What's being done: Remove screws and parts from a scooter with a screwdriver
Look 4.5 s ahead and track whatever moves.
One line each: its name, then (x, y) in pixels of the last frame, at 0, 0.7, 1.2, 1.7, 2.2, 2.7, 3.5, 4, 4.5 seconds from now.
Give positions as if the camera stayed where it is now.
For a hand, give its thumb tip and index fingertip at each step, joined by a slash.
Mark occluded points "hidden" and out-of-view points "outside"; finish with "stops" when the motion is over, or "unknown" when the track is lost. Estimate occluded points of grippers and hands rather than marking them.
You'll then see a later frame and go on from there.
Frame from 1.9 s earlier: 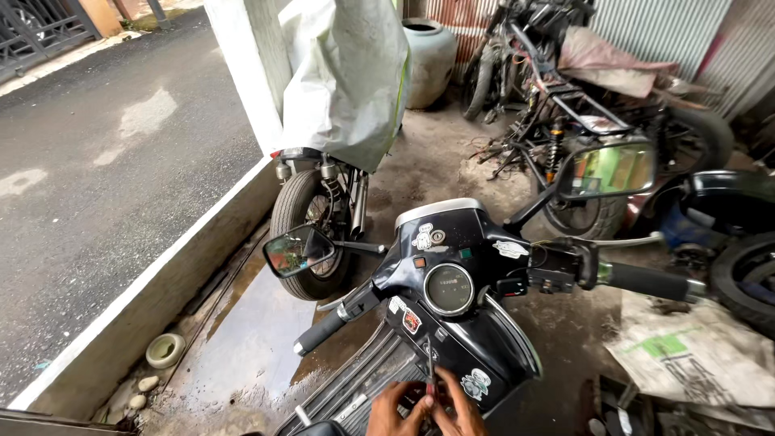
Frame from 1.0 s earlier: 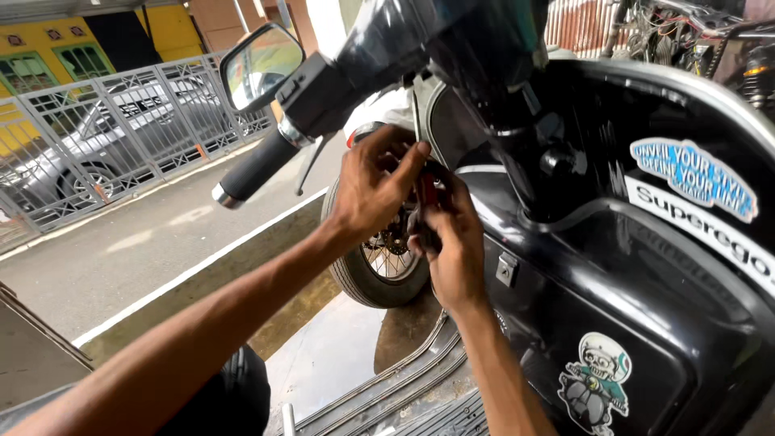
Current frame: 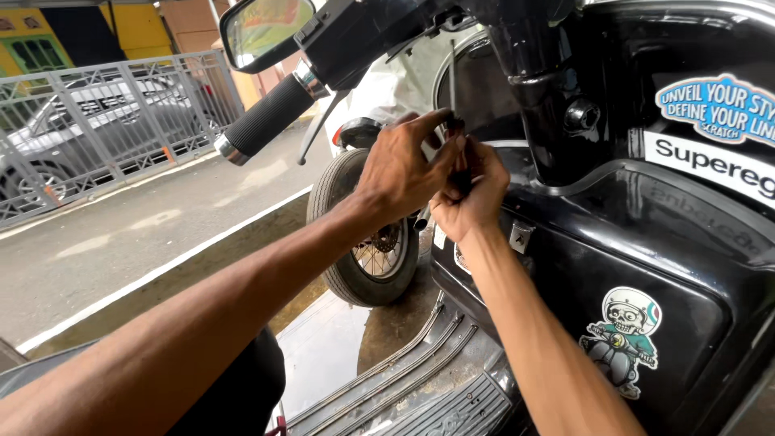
red-handled screwdriver: (457, 136) (477, 127) (466, 125) (461, 116) (456, 111) (455, 109) (453, 118) (458, 111) (453, 116)
left hand: (459, 148)/(453, 121) (485, 89)/(472, 109) (469, 95)/(460, 125) (467, 94)/(462, 93) (456, 65)/(451, 79) (445, 72)/(448, 75) (458, 61)/(455, 78) (455, 60)/(453, 75) (452, 80)/(445, 87)
right hand: (470, 143)/(464, 148) (490, 129)/(481, 145) (481, 139)/(477, 157) (468, 117)/(464, 127) (478, 118)/(469, 131) (468, 108)/(458, 125) (479, 132)/(458, 124) (461, 127)/(462, 111) (475, 129)/(468, 135)

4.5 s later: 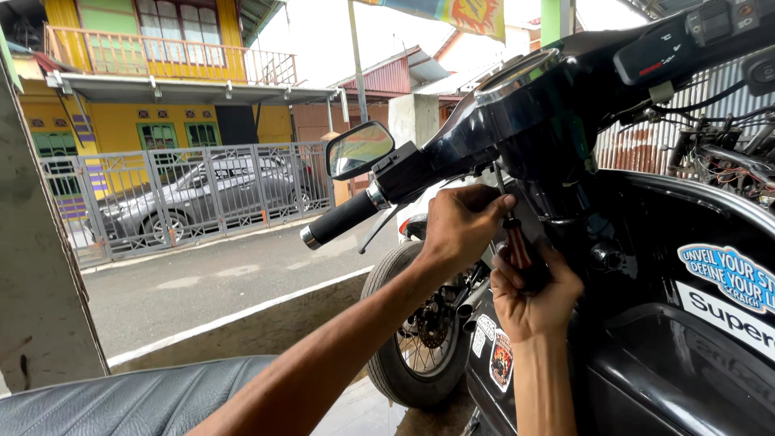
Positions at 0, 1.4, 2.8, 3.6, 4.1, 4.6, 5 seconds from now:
red-handled screwdriver: (511, 228) (511, 228) (544, 225) (548, 229) (547, 230) (537, 228) (535, 235)
black scooter handlebar: (530, 111) (530, 111) (530, 111) (530, 111) (530, 111) (545, 107) (551, 128)
left hand: (511, 200)/(506, 204) (515, 194)/(517, 189) (548, 190)/(536, 179) (550, 212)/(537, 198) (526, 201)/(521, 187) (417, 191)/(422, 153) (377, 228)/(361, 215)
right hand: (531, 241)/(524, 245) (492, 252)/(512, 245) (553, 230)/(545, 246) (559, 241)/(545, 266) (548, 240)/(532, 241) (550, 244)/(524, 239) (552, 245)/(522, 246)

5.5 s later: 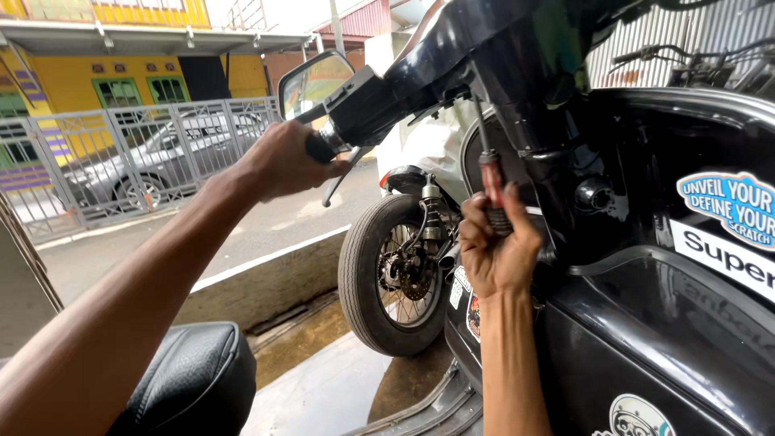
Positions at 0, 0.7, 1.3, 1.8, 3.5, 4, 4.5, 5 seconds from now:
red-handled screwdriver: (490, 170) (491, 166) (493, 166) (478, 177) (419, 223) (448, 210) (459, 198) (476, 196)
black scooter handlebar: (515, 42) (516, 9) (516, 13) (512, 16) (456, 105) (493, 72) (490, 47) (491, 51)
left hand: (342, 169)/(322, 163) (321, 173)/(315, 159) (329, 177)/(316, 164) (321, 179)/(314, 162) (393, 232)/(413, 192) (325, 190)/(308, 157) (321, 195)/(310, 155) (321, 195)/(308, 161)
right hand: (510, 187)/(487, 176) (516, 168)/(478, 181) (509, 180)/(478, 194) (462, 192)/(476, 190) (418, 298)/(443, 259) (446, 230)/(452, 181) (463, 219)/(456, 190) (486, 220)/(467, 184)

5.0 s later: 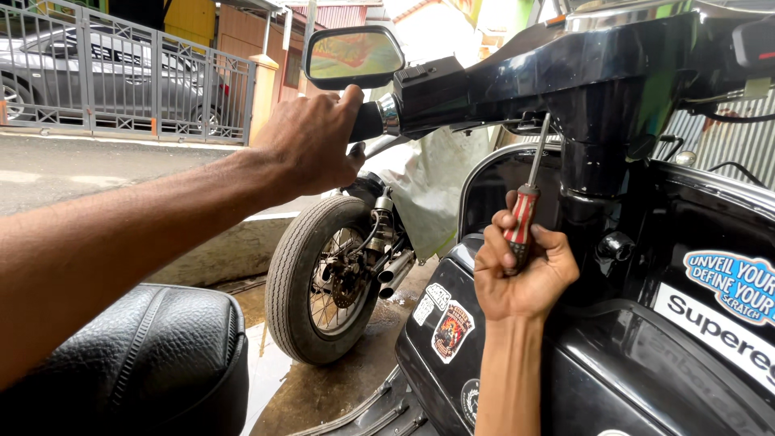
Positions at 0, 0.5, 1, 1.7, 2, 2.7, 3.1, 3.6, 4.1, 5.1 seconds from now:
red-handled screwdriver: (526, 203) (530, 200) (533, 195) (544, 193) (551, 187) (536, 189) (533, 198) (511, 202) (507, 199) (519, 203)
black scooter handlebar: (612, 67) (607, 64) (602, 67) (604, 67) (606, 62) (619, 58) (617, 64) (595, 111) (574, 134) (587, 140)
left hand: (354, 154)/(350, 112) (353, 154)/(348, 115) (357, 133)/(354, 104) (377, 132)/(363, 110) (374, 137)/(364, 108) (372, 143)/(360, 113) (368, 148)/(359, 117) (355, 149)/(356, 114) (356, 153)/(350, 133) (354, 152)/(350, 127)
right hand: (535, 229)/(513, 190) (544, 214)/(514, 204) (551, 200)/(513, 208) (566, 196)/(516, 217) (559, 196)/(551, 190) (539, 193)/(521, 210) (546, 201)/(537, 183) (516, 212)/(521, 183) (525, 213)/(506, 196) (523, 220)/(519, 182)

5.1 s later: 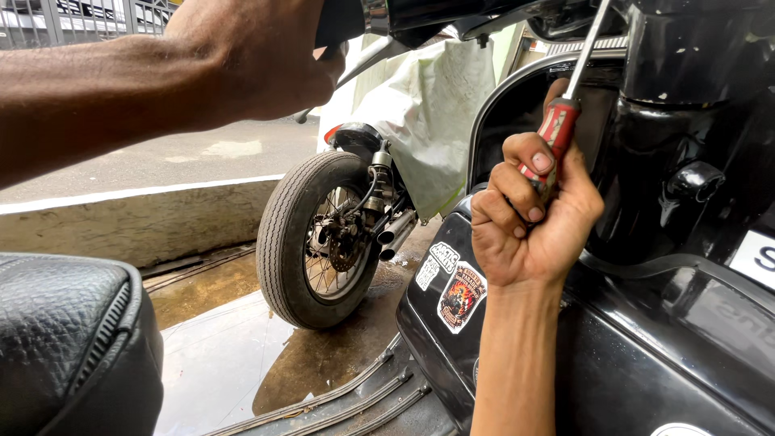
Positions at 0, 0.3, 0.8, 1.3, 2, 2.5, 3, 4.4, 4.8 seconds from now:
red-handled screwdriver: (559, 119) (558, 121) (571, 125) (559, 120) (577, 113) (555, 114) (553, 112) (573, 117) (572, 114)
black scooter handlebar: (672, 10) outside (677, 13) (662, 17) (660, 15) (659, 12) (660, 8) outside outside
left hand: (324, 56)/(316, 19) (325, 52)/(316, 8) (334, 51)/(321, 5) (331, 51)/(318, 7) (332, 50)/(324, 11) (331, 47)/(318, 6) (332, 52)/(316, 10) (326, 47)/outside (322, 67)/(314, 6)
right hand: (566, 142)/(561, 86) (566, 142)/(558, 89) (583, 132)/(563, 91) (585, 125)/(562, 101) (568, 115)/(605, 90) (542, 116)/(577, 79) (542, 127)/(581, 78) (587, 136)/(535, 120) (597, 131)/(552, 121)

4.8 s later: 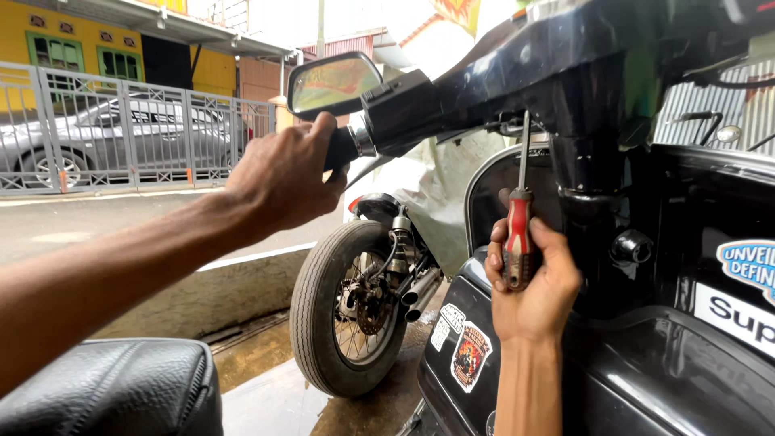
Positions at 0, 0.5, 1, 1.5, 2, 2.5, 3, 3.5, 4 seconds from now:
red-handled screwdriver: (519, 208) (523, 203) (534, 203) (531, 208) (536, 202) (520, 204) (517, 209) (495, 220) (494, 222)
black scooter handlebar: (587, 67) (596, 42) (594, 52) (593, 51) (592, 52) (599, 49) (577, 71) (555, 110) (557, 143)
left hand: (336, 186)/(328, 146) (336, 171)/(336, 142) (354, 171)/(343, 139) (351, 171)/(337, 144) (350, 171)/(339, 142) (345, 176)/(336, 144) (336, 187)/(332, 147) (332, 183)/(322, 142) (327, 183)/(322, 159)
right hand: (540, 221)/(507, 214) (541, 217)/(499, 214) (546, 212)/(507, 213) (553, 226)/(520, 218) (547, 211)/(514, 218) (506, 214)/(506, 209) (515, 212)/(516, 211) (502, 224)/(480, 227) (509, 227)/(482, 232)

